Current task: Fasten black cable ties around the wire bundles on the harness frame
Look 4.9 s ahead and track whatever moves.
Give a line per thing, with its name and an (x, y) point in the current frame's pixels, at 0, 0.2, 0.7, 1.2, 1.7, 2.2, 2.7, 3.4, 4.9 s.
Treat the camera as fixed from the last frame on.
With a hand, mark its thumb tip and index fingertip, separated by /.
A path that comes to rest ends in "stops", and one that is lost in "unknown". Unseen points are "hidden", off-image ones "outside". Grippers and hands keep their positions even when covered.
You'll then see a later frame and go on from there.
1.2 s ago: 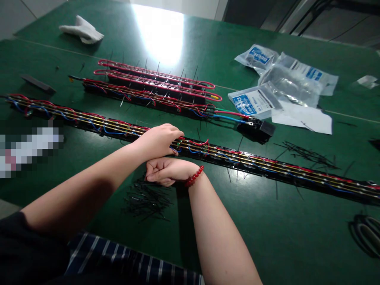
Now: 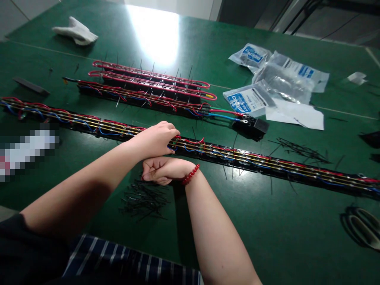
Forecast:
left hand: (171, 149)/(179, 137) (171, 149)/(179, 136) (171, 149)/(180, 136) (171, 149)/(179, 138) (172, 152)/(179, 129) (170, 150)/(173, 134) stops
right hand: (145, 181)/(149, 177) (143, 181)/(149, 177) (143, 180)/(149, 176) (144, 180)/(149, 177) (143, 178)/(149, 177) (167, 145)/(167, 141) (174, 149)/(179, 139) (175, 151)/(177, 138) (174, 148)/(175, 137)

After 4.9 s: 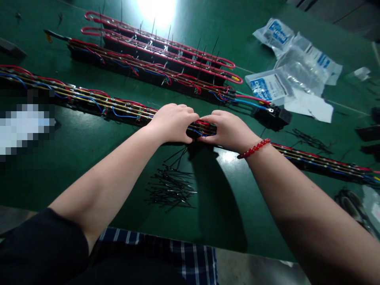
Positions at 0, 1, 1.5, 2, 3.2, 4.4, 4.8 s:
left hand: (192, 137)/(196, 123) (196, 140)/(203, 119) (195, 137)/(201, 121) (193, 136)/(196, 121) stops
right hand: (200, 138)/(199, 124) (200, 171)/(189, 160) (209, 133)/(205, 117) (201, 140)/(200, 127) (202, 138)/(201, 122) (202, 136)/(197, 127) (202, 136)/(198, 129)

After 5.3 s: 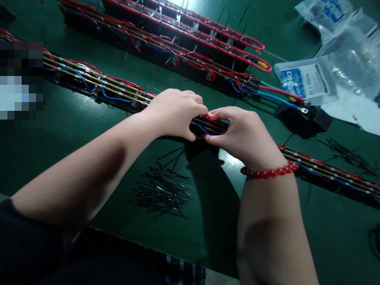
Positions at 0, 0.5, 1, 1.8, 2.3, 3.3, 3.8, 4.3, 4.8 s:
right hand: (208, 134)/(205, 124) (207, 134)/(205, 115) (203, 133)/(205, 125) (207, 135)/(207, 122) (204, 137)/(208, 126) (205, 138)/(207, 123) (206, 138)/(207, 120) (205, 135)/(208, 120) (207, 138)/(211, 126)

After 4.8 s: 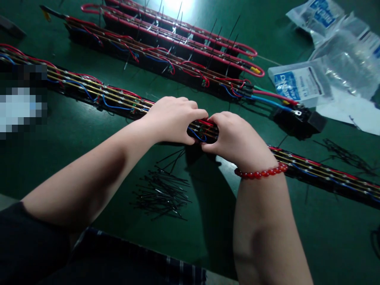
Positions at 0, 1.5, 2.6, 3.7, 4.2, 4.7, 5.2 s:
left hand: (194, 137)/(203, 120) (194, 139)/(202, 119) (192, 137)/(201, 119) (142, 168)/(147, 163) (143, 168)/(149, 166) stops
right hand: (203, 142)/(207, 130) (202, 141)/(205, 127) (203, 142)/(204, 128) (189, 176)/(187, 174) (204, 175)/(203, 170) (205, 175)/(207, 164) (202, 175)/(202, 174)

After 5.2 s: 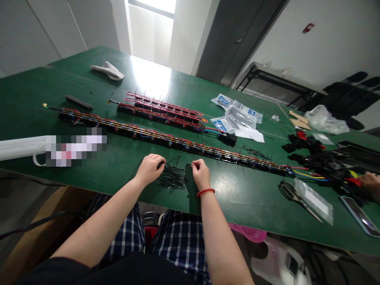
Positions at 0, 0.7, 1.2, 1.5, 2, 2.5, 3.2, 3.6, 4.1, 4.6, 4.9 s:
black cable tie: hidden (193, 164) (193, 142) (186, 148) (189, 143) (201, 135) (194, 138) (196, 137) (198, 136) (200, 138) (201, 138)
left hand: (164, 164)/(165, 164) (167, 163)/(166, 162) (178, 144)/(177, 147) (180, 131)/(179, 133) (181, 130)/(180, 133) (181, 129)/(180, 133) (190, 137)/(193, 136) (188, 137)/(192, 136) (189, 138)/(192, 136) (188, 135)/(190, 135) (187, 133)/(188, 134)
right hand: (192, 163)/(192, 165) (196, 160)/(198, 162) (194, 138)/(198, 140) (190, 145)/(190, 146) (190, 146)/(191, 143) (200, 138)/(202, 137) (196, 140)/(196, 140) (197, 140)/(200, 133) (201, 138)/(200, 136) (204, 138)/(202, 138) (205, 138)/(203, 138)

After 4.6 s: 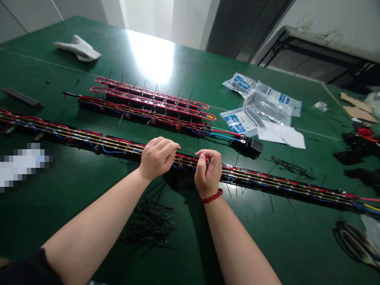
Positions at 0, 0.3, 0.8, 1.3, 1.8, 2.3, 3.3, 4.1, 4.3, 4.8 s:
black cable tie: (195, 155) (197, 155) (197, 161) (196, 162) (194, 164) (186, 164) (178, 162) (181, 154) stops
right hand: (202, 156)/(199, 156) (204, 157)/(200, 157) (203, 159)/(199, 162) (201, 160)/(197, 163) (195, 162)/(194, 165) (186, 165)/(186, 169) (179, 163)/(180, 168) (184, 157)/(181, 155) (183, 157)/(182, 156) (184, 157)/(183, 158)

